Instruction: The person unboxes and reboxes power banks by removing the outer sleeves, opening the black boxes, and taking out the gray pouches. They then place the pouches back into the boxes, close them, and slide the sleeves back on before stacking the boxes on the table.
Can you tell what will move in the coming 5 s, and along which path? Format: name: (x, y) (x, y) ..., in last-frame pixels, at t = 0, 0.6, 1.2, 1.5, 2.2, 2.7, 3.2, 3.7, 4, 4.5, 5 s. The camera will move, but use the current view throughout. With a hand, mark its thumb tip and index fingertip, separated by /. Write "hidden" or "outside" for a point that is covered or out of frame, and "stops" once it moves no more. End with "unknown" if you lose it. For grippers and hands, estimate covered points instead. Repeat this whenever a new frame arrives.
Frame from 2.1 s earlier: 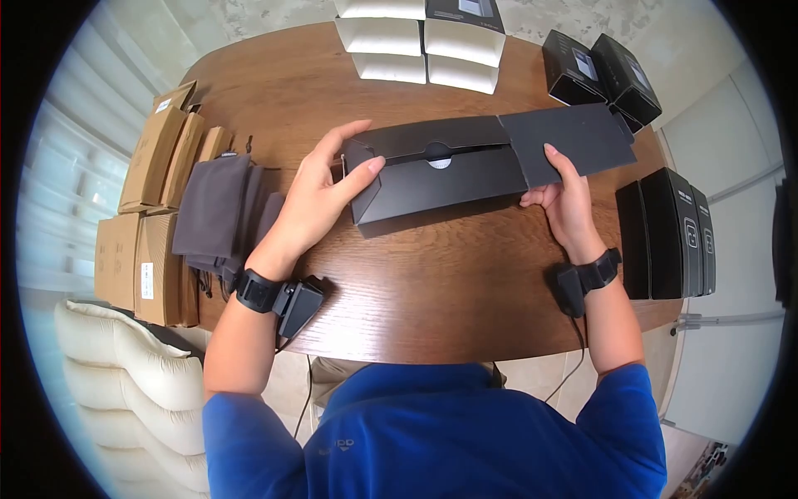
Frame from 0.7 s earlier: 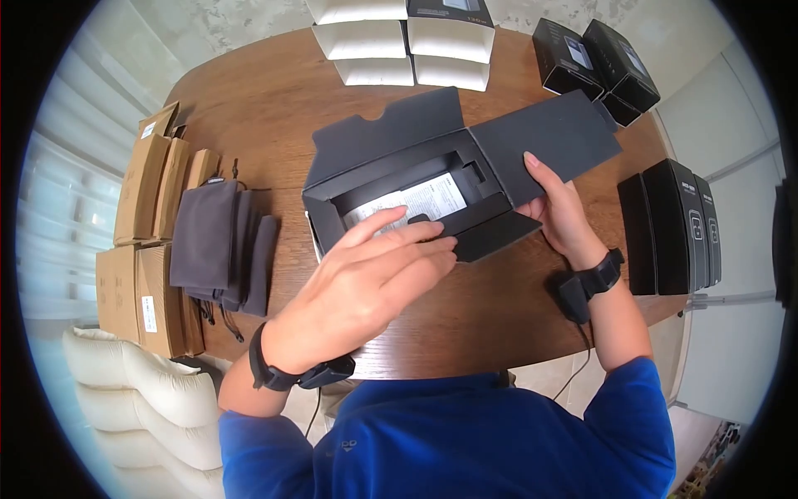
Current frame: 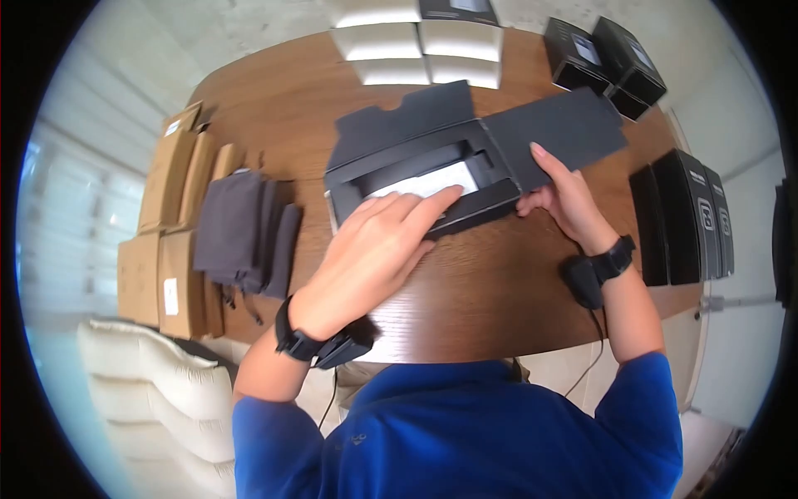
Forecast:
black power bank box: (421, 178) (412, 201) (415, 204) (405, 203) (405, 203) (405, 203) (405, 203) (405, 203) (405, 203) (397, 199) (408, 198)
gray drawstring pouch: (229, 225) (229, 225) (229, 227) (211, 214) (411, 124) (361, 140) (360, 128) (384, 126) (434, 131) (412, 170) (411, 182)
left hand: (430, 251)/(455, 194) (253, 204)/(227, 170) (242, 242)/(228, 197) (208, 251)/(192, 201) (368, 124)/(385, 104) (374, 148)/(378, 133) (324, 112)/(367, 105) (352, 124)/(373, 117) (316, 111)/(332, 106) (377, 147)/(356, 124) (389, 173)/(372, 128)
right hand: (539, 145)/(520, 156) (535, 143)/(516, 153) (553, 134)/(517, 182) (556, 174)/(544, 219) (435, 109)/(430, 84) (413, 149)/(379, 136) (419, 156)/(384, 147) (419, 130)/(418, 99) (461, 127)/(463, 103) (432, 161)/(447, 153) (432, 166)/(432, 151)

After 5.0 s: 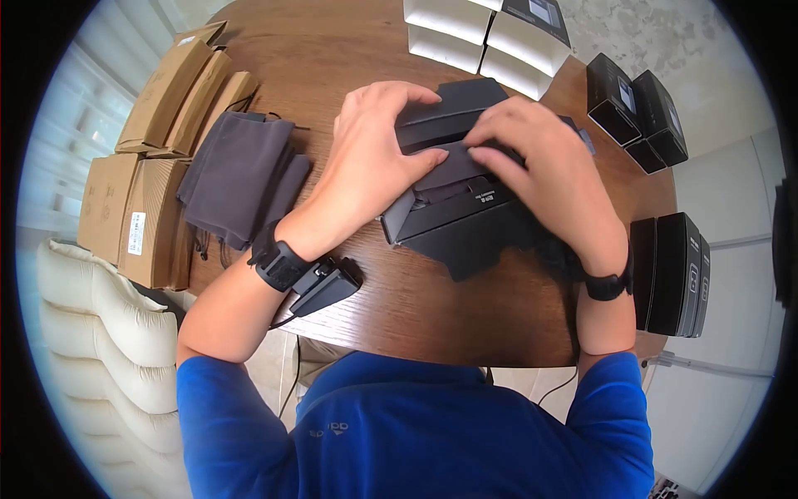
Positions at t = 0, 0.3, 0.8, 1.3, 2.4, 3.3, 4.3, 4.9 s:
black power bank box: (464, 187) (464, 178) (486, 184) (479, 183) (489, 173) (492, 219) (454, 229) (459, 229)
gray drawstring pouch: (454, 168) (434, 172) (434, 176) (450, 179) hidden hidden hidden hidden
left hand: (428, 152)/(427, 99) (424, 127)/(400, 77) (408, 85)/(421, 139) (437, 110)/(428, 156) (453, 207)/(479, 154) (454, 227)/(471, 209) (421, 96)/(463, 158) (427, 98)/(463, 159)
right hand: (484, 160)/(487, 144) (453, 197)/(450, 180) (458, 205)/(458, 186) (517, 255)/(472, 203) (557, 131)/(555, 91) (626, 203)/(650, 167) (461, 275)/(404, 256) (457, 270)/(424, 252)

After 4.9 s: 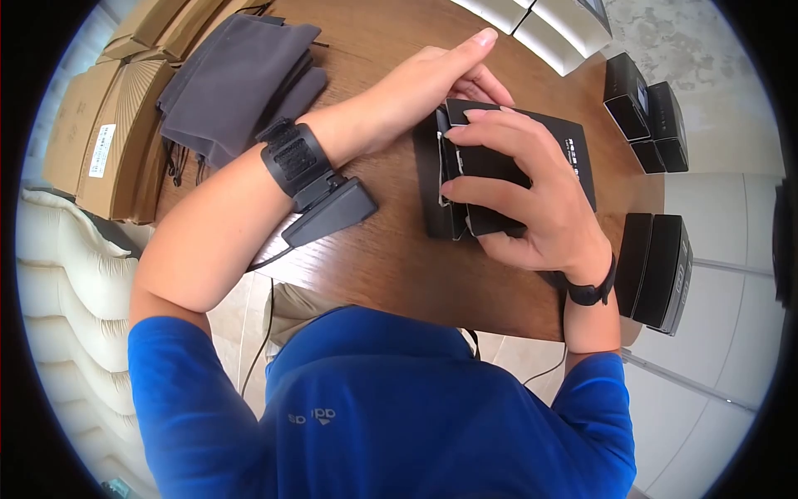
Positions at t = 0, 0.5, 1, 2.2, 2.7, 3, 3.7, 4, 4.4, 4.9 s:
black power bank box: (514, 172) (515, 172) (515, 176) (510, 169) (517, 163) (525, 157) (536, 195) (531, 175) (572, 150) (614, 132)
left hand: (490, 35)/(503, 108) (503, 44)/(508, 113) (507, 52)/(505, 115) (500, 45)/(500, 95) (499, 78)/(487, 98) (526, 109)/(513, 110) (534, 219)/(548, 113) (548, 193)/(536, 86) (533, 191)/(523, 142) (595, 173)/(577, 168)
right hand: (488, 221)/(463, 193) (491, 222)/(460, 198) (495, 221)/(460, 199) (488, 190)/(478, 150) (491, 161)/(494, 141) (605, 116)/(604, 108) (604, 142)/(598, 123) (606, 137)/(593, 121) (656, 157)/(638, 136) (622, 151)/(594, 135)

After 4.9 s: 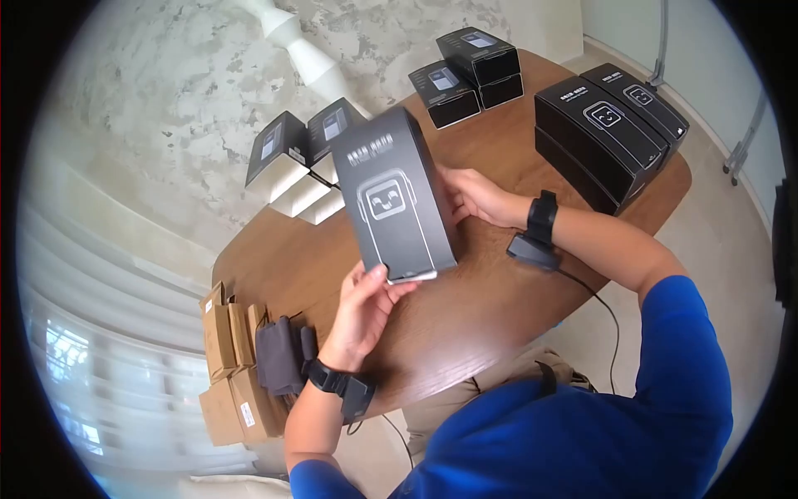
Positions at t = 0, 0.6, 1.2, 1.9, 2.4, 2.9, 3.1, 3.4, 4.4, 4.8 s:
black power bank box: (394, 197) (415, 68) (437, 74) stops
black power bank box: (596, 131) (596, 131) (596, 131) (596, 131) (596, 131) (596, 131) (596, 131) (599, 127) (593, 122) (496, 191)
left hand: (379, 259)/(400, 248) (405, 67)/(414, 94) (427, 73)/(415, 96) (403, 84)/(411, 106) (366, 220)/(395, 231) (393, 274)/(405, 281) stops
right hand: (441, 163)/(427, 182) (433, 239)/(435, 238) (434, 241)/(438, 241) (435, 242)/(437, 240) (437, 237)/(437, 237) (434, 220)/(434, 223) (458, 219)/(454, 205) (604, 150)/(640, 115) (596, 177)/(634, 141) (503, 247)/(520, 198)

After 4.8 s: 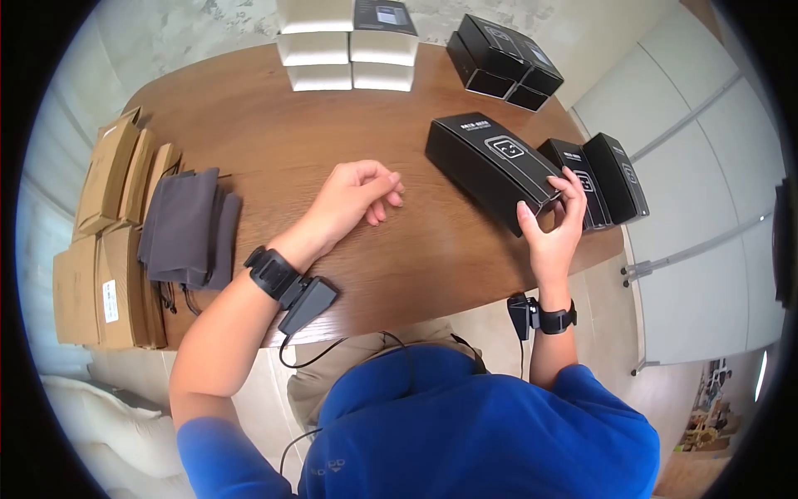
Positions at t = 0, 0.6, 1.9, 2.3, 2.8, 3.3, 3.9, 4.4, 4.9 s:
black power bank box: (494, 165) (397, 175) (401, 164) (387, 194) (355, 193) (358, 142) (355, 153) (350, 144) (348, 136)
left hand: (393, 174)/(398, 189) (319, 102)/(329, 110) (353, 137)/(352, 128) (353, 161)/(347, 133) (340, 161)/(327, 152) (361, 164)/(353, 120) (396, 201)/(402, 190) (377, 170)/(382, 140) (341, 172)/(346, 139)
right hand: (519, 207)/(554, 178) (422, 258)/(414, 202) (552, 89)/(533, 63) (477, 108)/(461, 113) (436, 133)/(429, 150) (446, 121)/(432, 139) (447, 119)/(431, 132) (475, 102)/(459, 114) (424, 172)/(428, 192)

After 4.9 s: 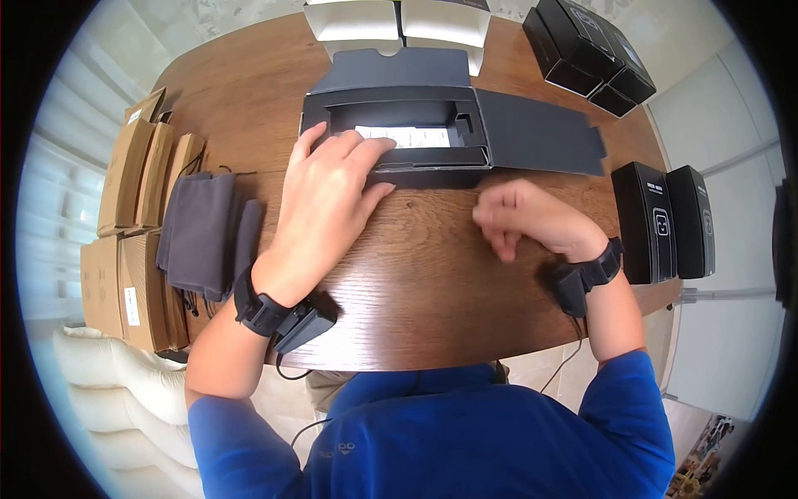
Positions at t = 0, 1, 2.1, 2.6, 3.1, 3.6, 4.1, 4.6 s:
black power bank box: (394, 132) (413, 152) (414, 133) stops
gray drawstring pouch: (197, 232) (197, 232) (169, 171) (497, 155) (489, 182) (466, 195) (475, 206) (493, 153)
left hand: (380, 184)/(387, 146) (394, 162)/(391, 140) (130, 247)/(103, 201) (421, 176)/(422, 110) (429, 212)/(463, 152) (465, 234)/(461, 175) (468, 244)/(475, 186) (331, 102)/(314, 81)
right hand: (482, 199)/(483, 219) (468, 294)/(458, 292) (473, 304)/(440, 286) (535, 172)/(505, 134) (510, 204)/(489, 163) (478, 226)/(482, 202) (513, 188)/(510, 140) (546, 144)/(538, 141)

